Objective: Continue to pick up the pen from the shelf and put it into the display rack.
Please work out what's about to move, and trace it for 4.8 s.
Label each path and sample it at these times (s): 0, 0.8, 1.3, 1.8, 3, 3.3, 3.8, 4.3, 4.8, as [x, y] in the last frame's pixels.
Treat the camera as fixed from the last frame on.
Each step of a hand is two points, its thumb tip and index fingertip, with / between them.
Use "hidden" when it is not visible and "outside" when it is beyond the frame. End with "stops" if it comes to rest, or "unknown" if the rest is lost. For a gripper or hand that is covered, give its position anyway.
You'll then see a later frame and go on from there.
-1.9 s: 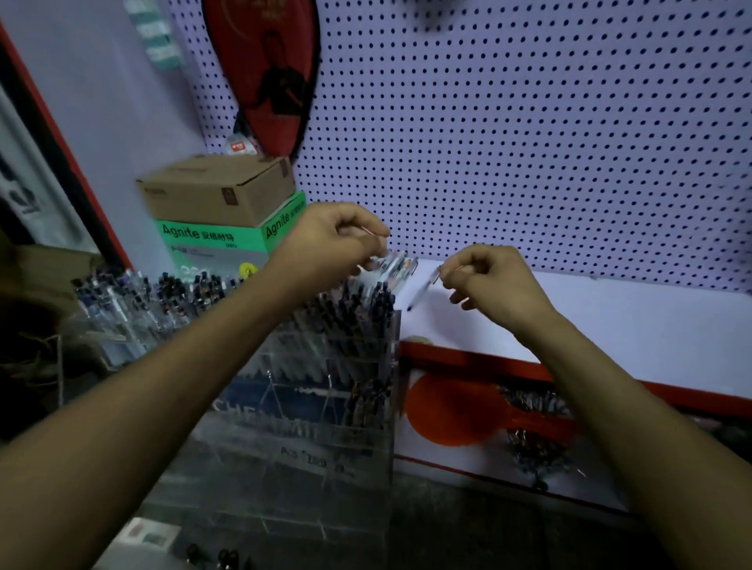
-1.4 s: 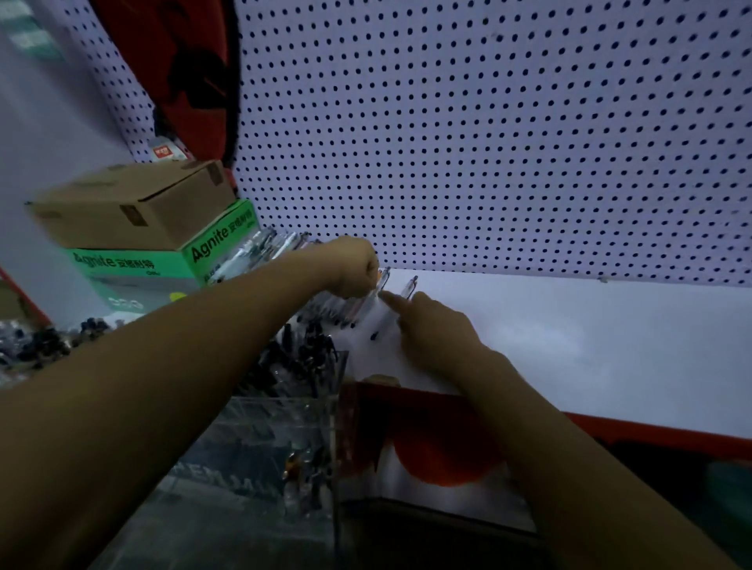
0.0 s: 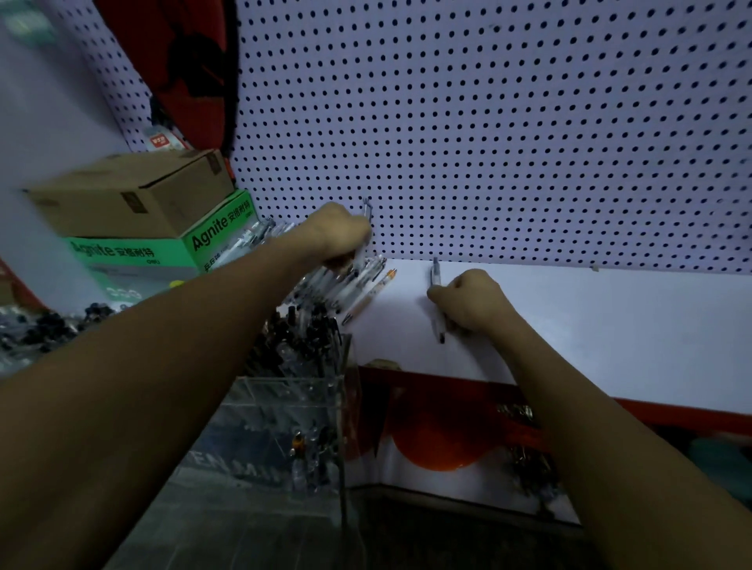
clear pen with dark tip: [437, 301] [318, 254] [295, 413] hidden hidden hidden hidden hidden hidden
clear pen with dark clicker: [365, 232] [235, 308] [223, 417] hidden hidden hidden hidden hidden hidden
pen with orange top: [370, 296] [370, 296] [370, 296] [370, 296] [370, 296] [370, 296] [372, 311] [439, 321] [432, 302]
left hand: [361, 234]/[358, 247] [234, 308]/[215, 321] [242, 424]/[233, 408] [277, 460]/[262, 454] [244, 282]/[256, 283] [330, 259]/[336, 263] [356, 283]/[360, 277] [367, 292]/[370, 273] [367, 292]/[353, 292]
right hand: [433, 292]/[449, 310] [290, 246]/[305, 278] [271, 397]/[306, 411] [293, 406]/[291, 404] [348, 292]/[344, 302] [404, 293]/[395, 292] [388, 289]/[387, 289] [435, 295]/[443, 284] [434, 301]/[449, 302]

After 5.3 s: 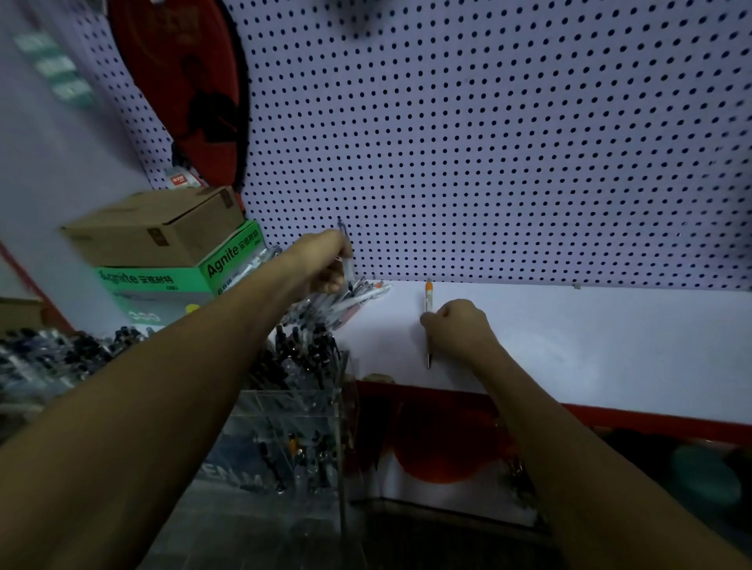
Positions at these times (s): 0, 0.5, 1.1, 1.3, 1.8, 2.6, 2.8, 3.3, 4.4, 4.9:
pen with orange top: [429, 323] [367, 304] [276, 398] [276, 399] [273, 422] hidden hidden hidden hidden hidden
clear pen with dark clicker: [347, 259] [278, 271] [243, 429] [252, 433] hidden hidden hidden hidden hidden hidden
left hand: [346, 255]/[349, 261] [284, 274]/[276, 268] [261, 451]/[260, 444] [260, 454]/[265, 436] [267, 444]/[271, 429] [272, 464]/[285, 435] [272, 479]/[285, 438] [270, 474]/[283, 439] [342, 295]/[345, 296] [337, 275]/[331, 282]
right hand: [427, 316]/[439, 331] [366, 292]/[369, 308] [257, 392]/[279, 398] [261, 393]/[277, 380] [256, 379]/[267, 388] [293, 418]/[293, 415] [300, 442]/[302, 439] [314, 415]/[310, 410] [419, 324]/[413, 322] [379, 310]/[368, 293]

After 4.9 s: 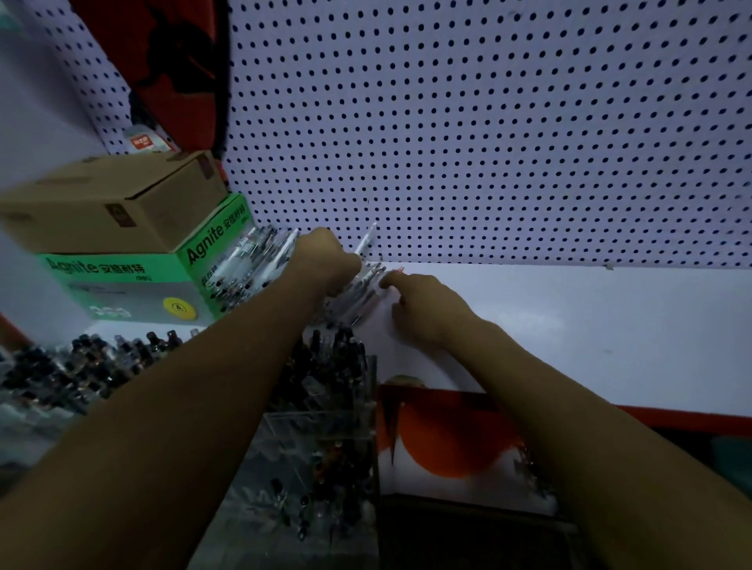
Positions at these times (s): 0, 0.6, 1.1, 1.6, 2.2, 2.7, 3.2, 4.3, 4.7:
white pen: [358, 250] [366, 252] [376, 255] [372, 222] [232, 361] [258, 450] [273, 493] hidden hidden
pen with red-orange top: [375, 295] [384, 303] [424, 325] [418, 293] [322, 342] [298, 455] hidden hidden hidden
left hand: [346, 261]/[340, 269] [345, 258]/[338, 263] [354, 279]/[365, 272] [352, 251]/[376, 225] [238, 378]/[249, 412] [277, 493]/[269, 490] [264, 479]/[260, 464] [265, 512]/[269, 504] [223, 413]/[235, 402]
right hand: [397, 300]/[382, 280] [396, 307]/[387, 289] [435, 301]/[452, 294] [418, 284]/[428, 306] [325, 350]/[334, 304] [302, 452]/[322, 446] [296, 455]/[310, 450] [328, 464]/[304, 446] [357, 379]/[353, 387]

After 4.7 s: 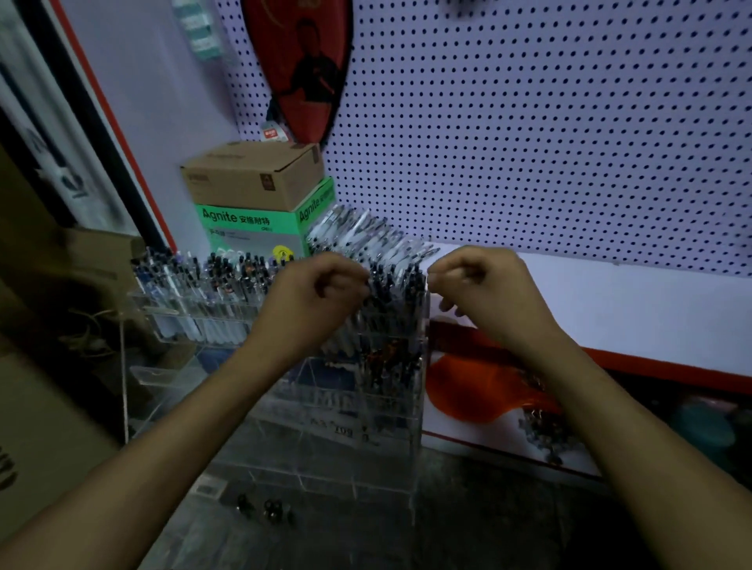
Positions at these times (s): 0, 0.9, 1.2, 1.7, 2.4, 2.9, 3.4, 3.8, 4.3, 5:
clear pen with black grip: [448, 265] [464, 273] [476, 274] [478, 268] [478, 249] [419, 307] [411, 335] hidden hidden hidden
clear pen with black clip: hidden [430, 247] [436, 257] [448, 235] [419, 196] [351, 311] [348, 340] [361, 344] hidden hidden
left hand: [356, 285]/[366, 278] [418, 251]/[414, 248] [421, 258]/[423, 252] [439, 245]/[435, 241] [418, 194]/[418, 190] [348, 293]/[337, 293] [350, 332]/[340, 329] [366, 349]/[362, 333] [379, 361]/[378, 348] [361, 344]/[353, 337]
right hand: [433, 276]/[430, 279] [460, 261]/[468, 265] [477, 269]/[485, 265] [481, 266]/[484, 275] [483, 246]/[476, 245] [420, 288]/[431, 276] [401, 340]/[414, 322] [391, 328]/[400, 318] [404, 313]/[407, 318] [411, 357]/[401, 347]

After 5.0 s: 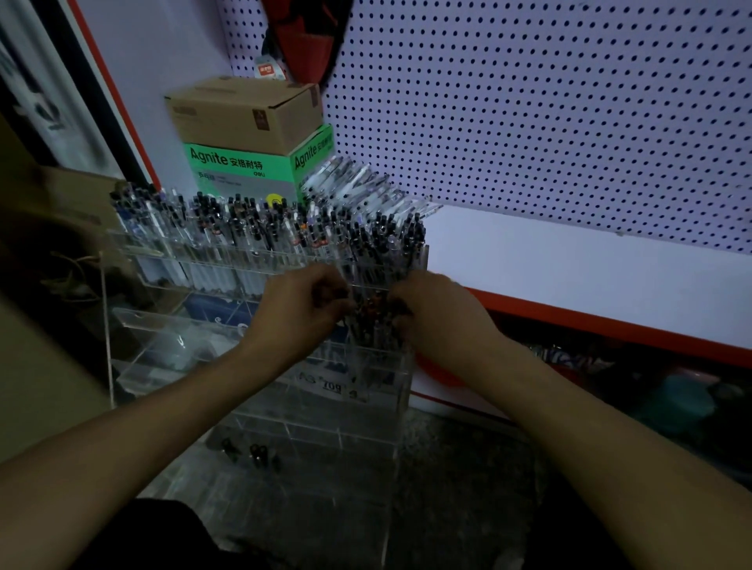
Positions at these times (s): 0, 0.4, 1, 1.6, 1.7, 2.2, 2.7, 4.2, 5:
clear pen with silver top: hidden hidden hidden hidden hidden hidden hidden [429, 193] [337, 155]
clear pen with black top: hidden hidden hidden hidden hidden hidden hidden [469, 233] [373, 161]
left hand: [352, 299]/[343, 292] [365, 331]/[358, 320] [364, 326]/[360, 290] [373, 322]/[375, 300] [360, 321]/[361, 295] [348, 295]/[368, 281] [385, 167]/[392, 166] [412, 205]/[413, 202] [343, 162]/[337, 179]
right hand: [402, 316]/[393, 306] [401, 313]/[403, 302] [382, 340]/[387, 322] [401, 335]/[395, 314] [406, 331]/[402, 302] [431, 318]/[424, 316] [453, 184]/[441, 186] [463, 221]/[472, 217] [364, 114]/[371, 148]

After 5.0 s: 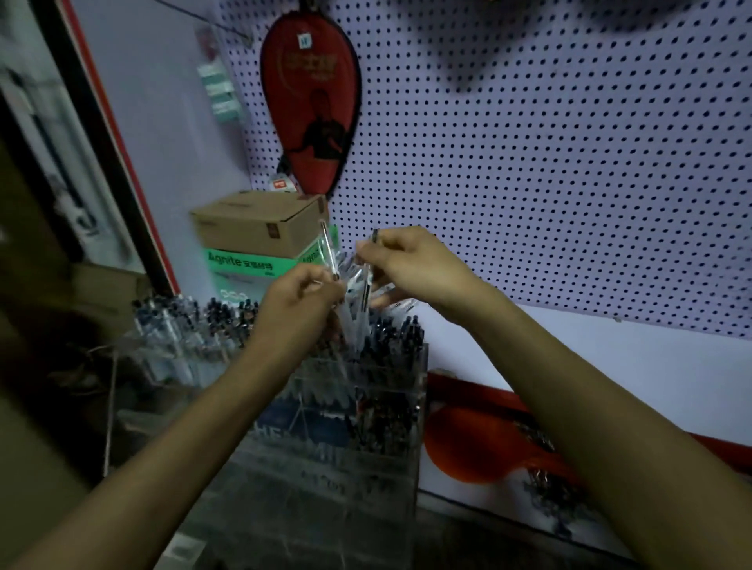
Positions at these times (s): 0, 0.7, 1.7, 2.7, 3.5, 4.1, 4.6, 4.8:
clear pen with silver top: [335, 276] [309, 401] hidden hidden hidden hidden hidden hidden
clear pen with black top: [368, 282] [337, 405] hidden hidden hidden hidden hidden hidden
white pen: hidden hidden hidden hidden [422, 285] [409, 245] [300, 342] [296, 390]
translucent pen with dark top: hidden hidden hidden hidden [445, 305] [432, 261] [356, 305] [339, 357]
left hand: [341, 282]/[335, 296] [307, 411]/[310, 413] [372, 290]/[375, 288] [407, 307]/[402, 302] [416, 293]/[412, 292] [405, 244]/[404, 239] [298, 346]/[291, 341] [295, 385]/[289, 393]
right hand: [359, 243]/[366, 271] [342, 381]/[352, 386] [433, 300]/[428, 311] [428, 302]/[436, 302] [450, 310]/[453, 309] [422, 250]/[432, 263] [342, 295]/[353, 302] [332, 336]/[356, 354]

